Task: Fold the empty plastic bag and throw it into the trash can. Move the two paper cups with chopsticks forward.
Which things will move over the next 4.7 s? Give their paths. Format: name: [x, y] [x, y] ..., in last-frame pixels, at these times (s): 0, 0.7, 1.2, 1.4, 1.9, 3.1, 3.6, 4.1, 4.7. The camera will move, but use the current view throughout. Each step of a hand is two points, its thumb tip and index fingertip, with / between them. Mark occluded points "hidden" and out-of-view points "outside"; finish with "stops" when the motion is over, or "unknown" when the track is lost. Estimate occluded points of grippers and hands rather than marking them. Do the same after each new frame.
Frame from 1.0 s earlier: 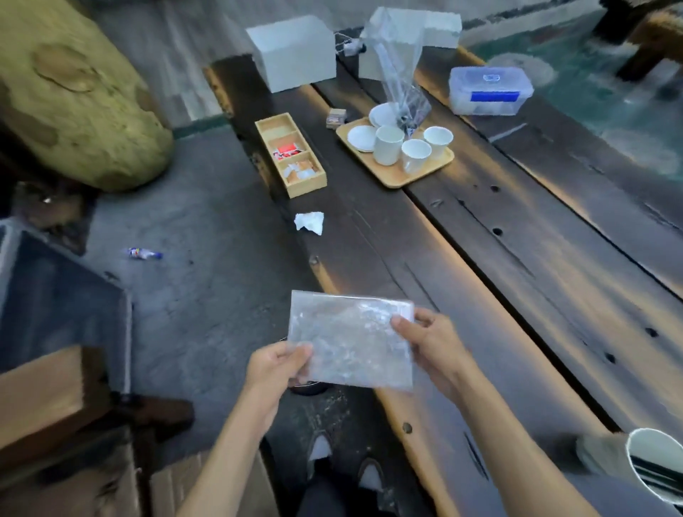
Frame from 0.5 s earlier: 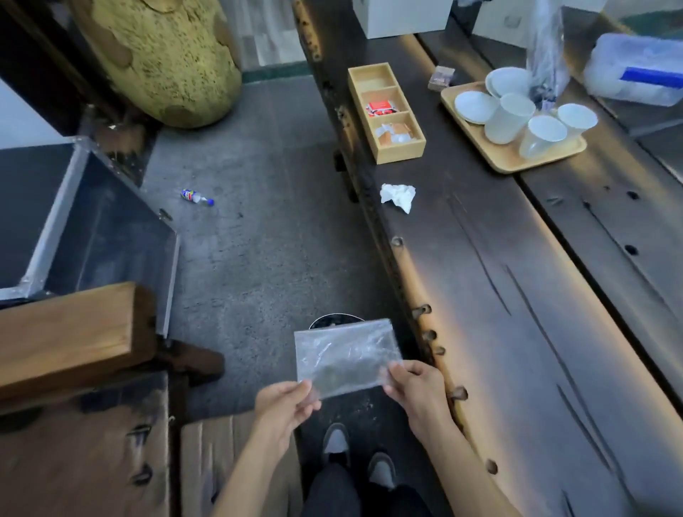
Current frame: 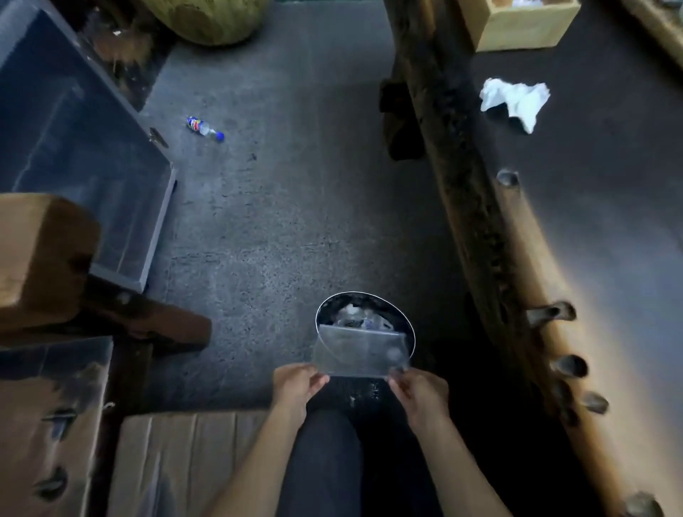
clear plastic bag: [361, 352] [366, 337] [366, 337] [366, 337] hidden hidden hidden hidden hidden
left hand: [316, 372]/[317, 369] [316, 342]/[315, 334] [660, 119]/outside unknown
right hand: [392, 379]/[394, 371] [399, 349]/[398, 341] outside unknown

